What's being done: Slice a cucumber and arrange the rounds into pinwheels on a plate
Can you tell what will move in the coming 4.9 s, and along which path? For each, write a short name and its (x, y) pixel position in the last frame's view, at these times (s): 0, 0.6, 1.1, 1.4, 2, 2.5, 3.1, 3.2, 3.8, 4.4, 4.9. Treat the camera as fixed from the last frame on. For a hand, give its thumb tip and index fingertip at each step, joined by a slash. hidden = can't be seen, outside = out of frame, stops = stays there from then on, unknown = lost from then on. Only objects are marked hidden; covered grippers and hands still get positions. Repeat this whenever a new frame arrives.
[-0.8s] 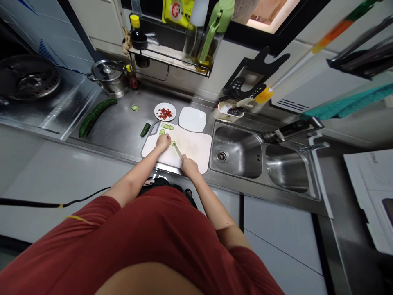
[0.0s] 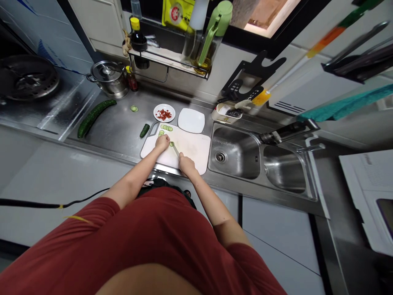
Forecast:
kitchen knife with black handle: (177, 152) (179, 155) (177, 152) (177, 152) (177, 152) (177, 151) (177, 152) (177, 151) (178, 153) (192, 151) (194, 149)
right hand: (183, 162)/(180, 157) (184, 166)/(183, 162) (183, 161)/(181, 158) (183, 162)/(181, 158) (182, 161)/(180, 157) (182, 161)/(181, 157) (183, 160)/(181, 157) (183, 160)/(181, 156) (185, 164)/(183, 160) (193, 159)/(195, 155) (195, 158)/(196, 155)

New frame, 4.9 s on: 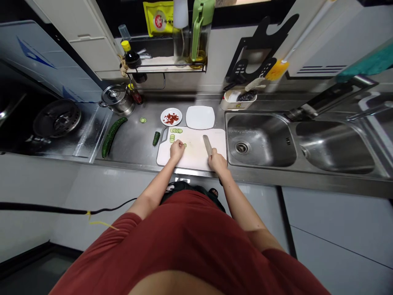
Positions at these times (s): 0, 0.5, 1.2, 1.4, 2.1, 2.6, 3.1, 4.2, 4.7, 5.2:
kitchen knife with black handle: (208, 147) (208, 147) (208, 147) (208, 147) (208, 147) (207, 148) (208, 147) (196, 152) stops
round cucumber slice: (185, 145) (173, 144) stops
round cucumber slice: (180, 131) (180, 131) (180, 131) (180, 131) (180, 131) (180, 131) (187, 139) (188, 144) stops
left hand: (184, 146)/(183, 145) (171, 144)/(171, 144) (169, 144)/(170, 144) (169, 143)/(168, 141) (180, 133)/(180, 129) (179, 132)/(180, 130) (184, 140)/(185, 136) (184, 142)/(184, 140) stops
right hand: (211, 156)/(212, 153) (211, 157)/(212, 152) (211, 156)/(212, 153) (211, 156)/(212, 153) (211, 157)/(212, 153) (211, 157)/(211, 153) (211, 157)/(211, 153) (203, 160)/(201, 157) stops

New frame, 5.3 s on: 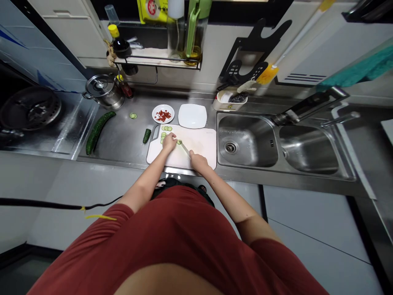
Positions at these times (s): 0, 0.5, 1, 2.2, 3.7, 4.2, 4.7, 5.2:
kitchen knife with black handle: (186, 149) (185, 149) (186, 150) (185, 149) (187, 151) (196, 152) (199, 151) (199, 151)
right hand: (194, 159)/(190, 155) (194, 158)/(190, 154) (195, 160)/(191, 156) (192, 157)/(189, 153) (194, 162)/(191, 157) (201, 162)/(200, 157) stops

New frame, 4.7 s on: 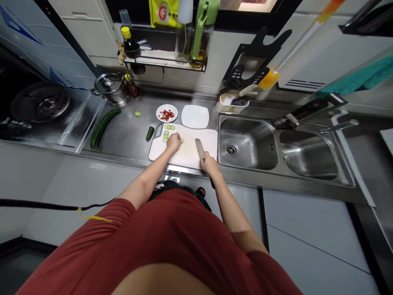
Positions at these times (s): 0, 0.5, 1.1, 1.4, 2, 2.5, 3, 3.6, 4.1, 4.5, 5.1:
kitchen knife with black handle: (200, 151) (201, 151) (202, 150) (201, 150) (202, 151) (202, 150) (202, 150) (201, 150) (196, 150) (187, 151) (187, 150)
round cucumber slice: (182, 141) (181, 143) (165, 143) stops
round cucumber slice: (173, 127) (173, 127) (173, 127) (173, 127) (173, 127) (173, 127) (173, 127) (181, 144) stops
left hand: (180, 140)/(180, 139) (178, 143)/(179, 141) (161, 143)/(162, 140) (161, 143)/(162, 140) (165, 143)/(164, 142) (169, 133)/(169, 129) (173, 128)/(173, 125) (182, 142)/(184, 143) (176, 140)/(178, 139) stops
right hand: (203, 159)/(204, 156) (203, 159)/(204, 156) (203, 159)/(204, 156) (203, 159)/(205, 156) (204, 159)/(205, 156) (204, 159)/(205, 156) (204, 159)/(204, 156) (204, 159)/(204, 156) (200, 160)/(200, 156) (194, 160)/(192, 156) (195, 159)/(191, 155)

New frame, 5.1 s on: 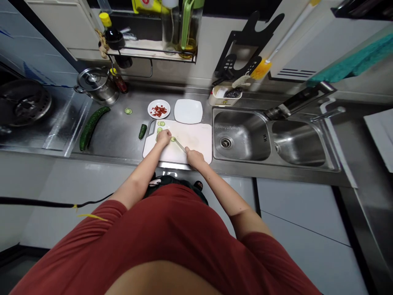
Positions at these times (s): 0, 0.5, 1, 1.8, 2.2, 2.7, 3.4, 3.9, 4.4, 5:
kitchen knife with black handle: (182, 147) (181, 145) (181, 145) (180, 145) (180, 145) (181, 146) (182, 147) (185, 151) (196, 146) (193, 148)
right hand: (190, 155)/(186, 151) (189, 152)/(185, 149) (190, 154)/(186, 150) (188, 153)/(184, 149) (188, 153)/(184, 149) (188, 153)/(185, 149) (191, 157)/(187, 153) (192, 159)/(190, 154) (198, 153)/(199, 149) (194, 155)/(197, 148)

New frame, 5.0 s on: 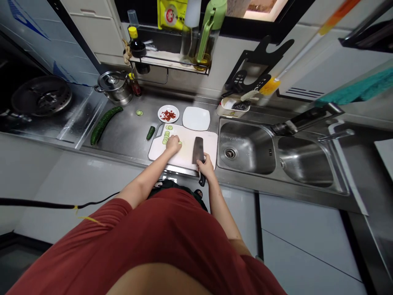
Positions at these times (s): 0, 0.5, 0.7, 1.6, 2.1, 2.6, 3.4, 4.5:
kitchen knife with black handle: (198, 153) (197, 152) (196, 151) (197, 151) (197, 151) (197, 151) (191, 151) (187, 152)
round cucumber slice: (181, 143) (173, 144) (165, 144) hidden hidden hidden hidden hidden
round cucumber slice: (170, 127) (170, 127) (170, 127) (170, 127) (171, 127) (178, 133) (180, 141) (180, 141)
left hand: (180, 144)/(179, 141) (170, 143)/(171, 140) (163, 143)/(164, 140) (166, 135)/(166, 131) (170, 129)/(170, 127) (176, 132)/(178, 131) (178, 138)/(178, 137) (178, 139)/(177, 137)
right hand: (198, 160)/(201, 154) (198, 161)/(201, 158) (197, 160)/(198, 162) (198, 160)/(199, 161) (198, 161)/(199, 162) (199, 161)/(199, 161) (194, 162)/(196, 162) (193, 163)/(192, 161)

